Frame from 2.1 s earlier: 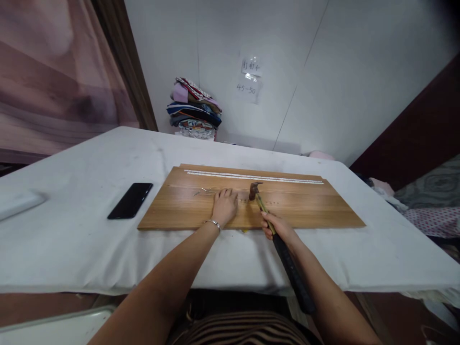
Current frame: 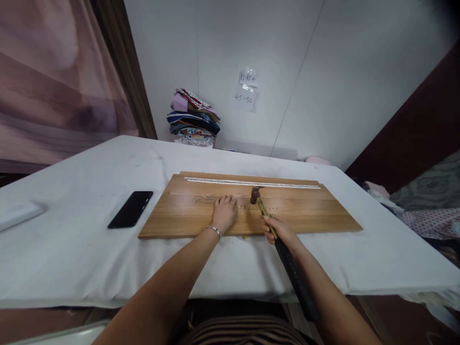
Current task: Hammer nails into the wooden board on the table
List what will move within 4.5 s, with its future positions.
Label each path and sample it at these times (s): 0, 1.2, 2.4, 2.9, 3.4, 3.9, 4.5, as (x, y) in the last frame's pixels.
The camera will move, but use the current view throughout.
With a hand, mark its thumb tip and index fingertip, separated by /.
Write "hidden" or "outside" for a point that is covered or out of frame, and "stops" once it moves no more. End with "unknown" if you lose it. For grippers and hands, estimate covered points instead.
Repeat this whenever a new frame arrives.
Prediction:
claw hammer with yellow and black handle: (277, 240) (215, 236) (221, 232) stops
left hand: (236, 204)/(238, 204) (239, 197)/(240, 210) (246, 197)/(246, 210) stops
right hand: (260, 214)/(262, 217) (228, 232)/(224, 215) (291, 197)/(292, 196) stops

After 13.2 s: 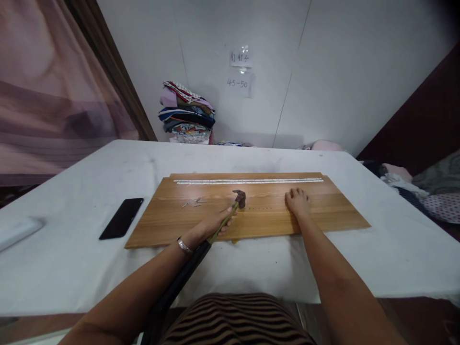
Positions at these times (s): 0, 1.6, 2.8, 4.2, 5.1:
claw hammer with yellow and black handle: (208, 241) (209, 242) (208, 241) (210, 217) (276, 244)
left hand: (233, 205)/(238, 214) (235, 206)/(237, 214) (234, 204)/(236, 213) (228, 177)/(231, 186) (208, 212)/(209, 214)
right hand: (289, 193)/(290, 193) (289, 193)/(290, 193) (289, 193)/(289, 193) (290, 192)/(288, 189) (257, 217)/(256, 218)

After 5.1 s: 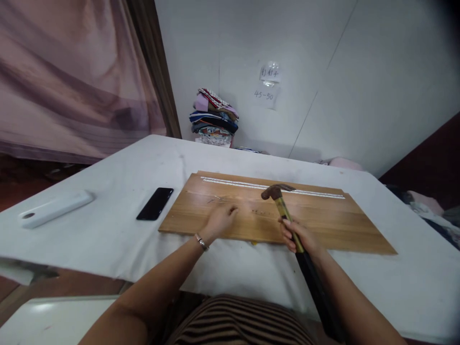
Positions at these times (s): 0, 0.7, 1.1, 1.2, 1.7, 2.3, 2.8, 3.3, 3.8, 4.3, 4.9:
claw hammer with yellow and black handle: (299, 249) (300, 263) (291, 265) (291, 265) (287, 262) (283, 258) (284, 257) (284, 258) (285, 258) (285, 257) (285, 255)
left hand: (232, 209)/(232, 211) (223, 200)/(225, 204) (222, 203)/(223, 206) (221, 204)/(223, 205) (225, 206)/(224, 211) (229, 209)/(229, 214) (228, 210)/(229, 214) (226, 211)/(227, 214) stops
right hand: (282, 220)/(279, 222) (280, 232)/(279, 229) (273, 234)/(277, 236) (272, 233)/(277, 236) (269, 232)/(276, 234) (266, 230)/(273, 231) (267, 229)/(272, 229) (267, 229)/(272, 229) (267, 230)/(272, 230) (268, 230)/(271, 226) (267, 228)/(271, 226)

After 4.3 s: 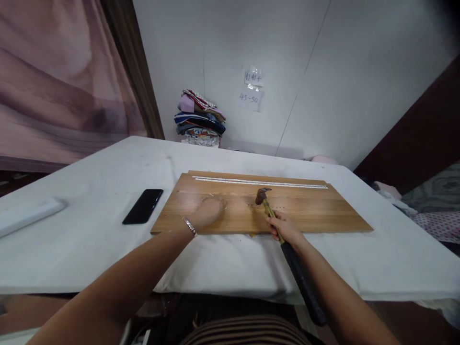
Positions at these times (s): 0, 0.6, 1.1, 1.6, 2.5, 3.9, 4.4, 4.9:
left hand: (219, 205)/(221, 211) (218, 207)/(222, 211) (220, 207)/(222, 210) (218, 209)/(222, 211) (206, 204)/(207, 205) (213, 193)/(210, 194) (233, 205)/(237, 204) (236, 208)/(241, 209)
right hand: (265, 219)/(267, 216) (264, 218)/(267, 216) (264, 218)/(268, 217) (264, 218)/(268, 219) (270, 221)/(275, 223) (266, 217)/(268, 216) stops

